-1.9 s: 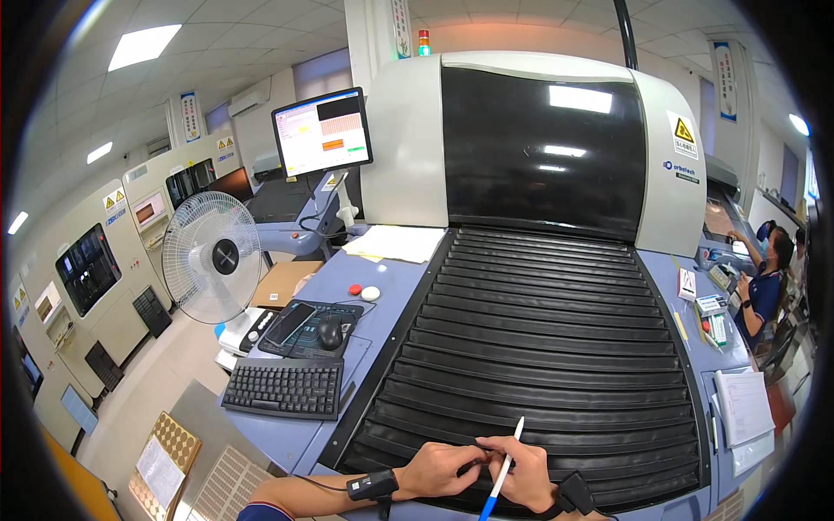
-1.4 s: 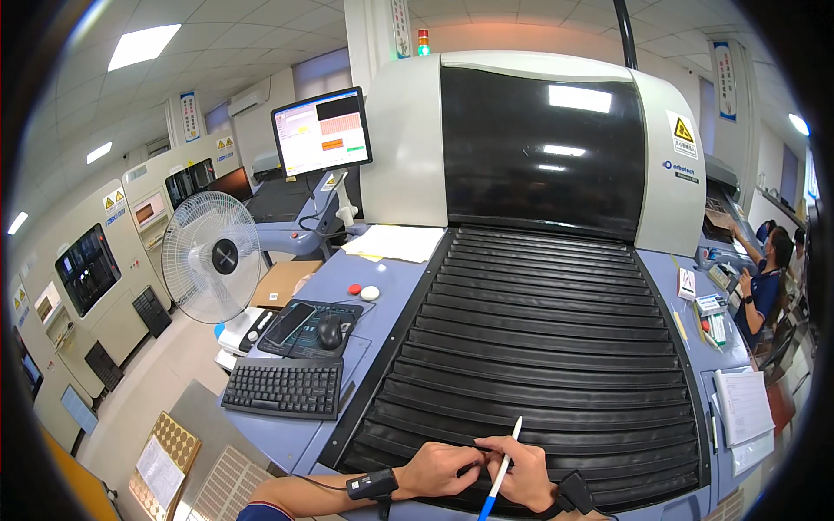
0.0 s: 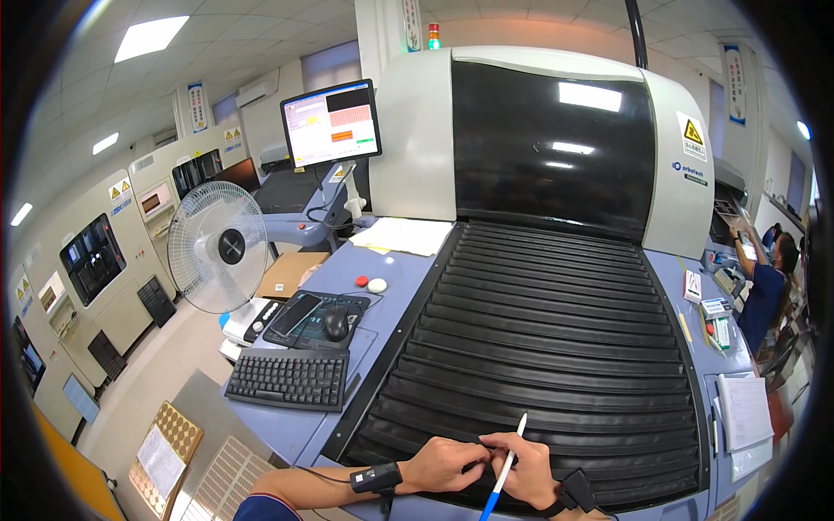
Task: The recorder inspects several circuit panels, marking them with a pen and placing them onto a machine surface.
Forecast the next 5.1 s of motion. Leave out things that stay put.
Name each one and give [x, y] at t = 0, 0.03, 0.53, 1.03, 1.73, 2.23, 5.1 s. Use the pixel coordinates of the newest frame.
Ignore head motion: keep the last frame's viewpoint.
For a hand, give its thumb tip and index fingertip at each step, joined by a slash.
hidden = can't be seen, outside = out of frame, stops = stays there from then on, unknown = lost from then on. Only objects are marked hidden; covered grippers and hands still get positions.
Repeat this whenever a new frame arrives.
white pen with blue cap: [506, 468] [506, 468] [505, 468] [505, 468] [503, 467] [504, 466] [607, 411]

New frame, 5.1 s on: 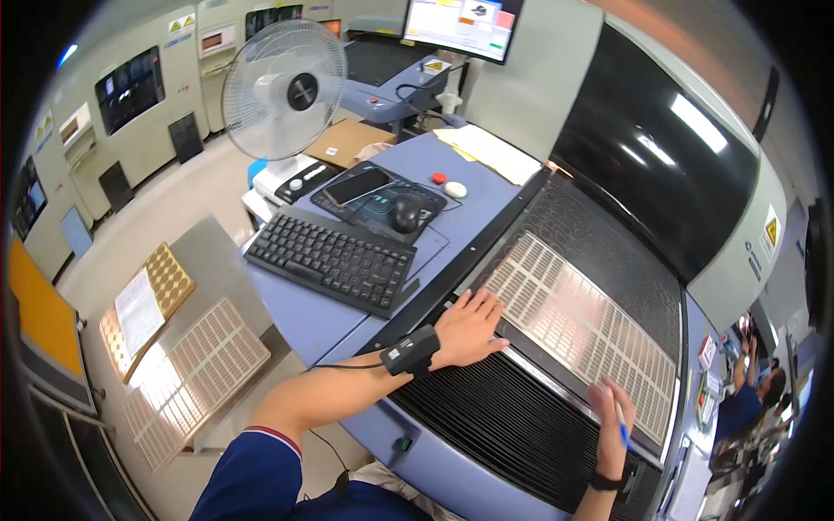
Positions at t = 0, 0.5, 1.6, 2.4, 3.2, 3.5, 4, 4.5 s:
white pen with blue cap: [620, 419] [569, 425] [549, 414] [515, 401] [507, 408] [505, 408] [502, 410] [501, 425]
left hand: [504, 345]/[499, 304] [480, 343]/[471, 301] [344, 276]/[341, 254] [499, 383]/[509, 373] [496, 390]/[504, 382] [495, 391]/[504, 383] [485, 383]/[487, 378] [516, 385]/[523, 370]
right hand: [607, 393]/[606, 382] [555, 410]/[579, 400] [548, 401]/[568, 392] [507, 396]/[511, 391] [499, 400]/[503, 396] [498, 399]/[504, 399] [497, 399]/[502, 395] [502, 405]/[506, 392]

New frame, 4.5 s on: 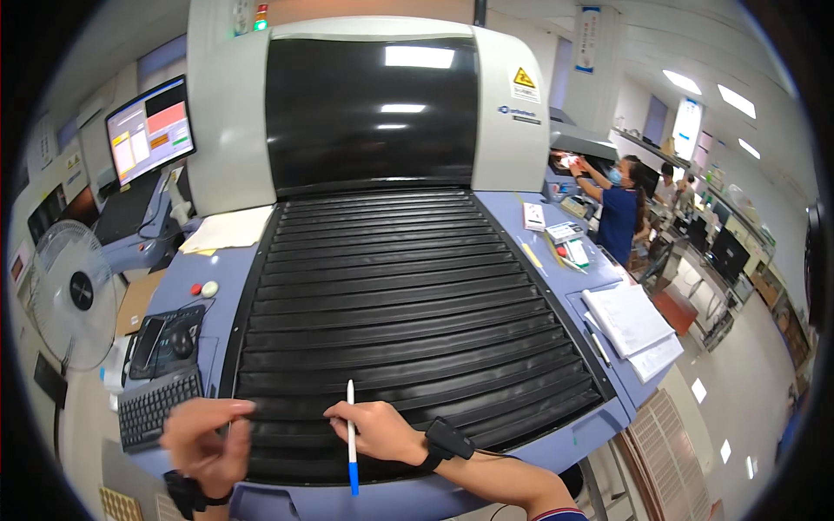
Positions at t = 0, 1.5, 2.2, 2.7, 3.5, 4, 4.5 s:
white pen with blue cap: [352, 439] [359, 435] [370, 432] [373, 406] [382, 379] [384, 395] [381, 403]
left hand: [245, 424]/[226, 414] outside [352, 494]/[351, 481] outside/[353, 512] outside/[349, 516] outside outside
right hand: [335, 425]/[329, 413] [345, 421]/[338, 409] [349, 417]/[342, 409] [350, 408]/[345, 401] [361, 401]/[358, 396] stops

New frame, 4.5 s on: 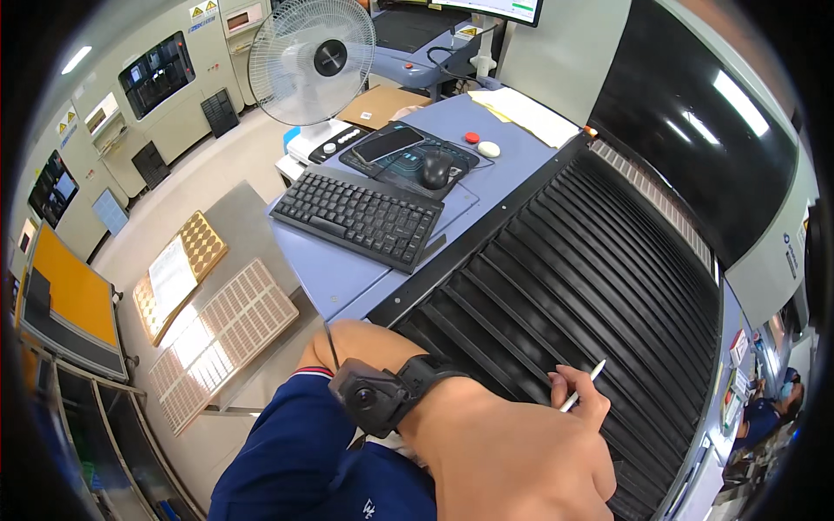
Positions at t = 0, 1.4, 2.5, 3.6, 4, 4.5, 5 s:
white pen with blue cap: [575, 396] [620, 386] outside [559, 497] [575, 499] [584, 511] [587, 504]
copper-patterned circuit panel: [655, 198] [604, 316] [373, 306] [389, 343] [381, 341] [181, 315] [204, 335]
left hand: outside [523, 295]/[518, 249] [273, 375]/[269, 337] [259, 301]/[298, 273] [229, 304]/[263, 277] [135, 375]/[141, 365] [194, 378]/[193, 377]
right hand: [558, 377]/[561, 369] [617, 372]/[633, 358] [636, 519]/[636, 504] [539, 472]/[540, 472] [551, 472]/[551, 473] [569, 486]/[563, 492] [565, 481]/[562, 483]

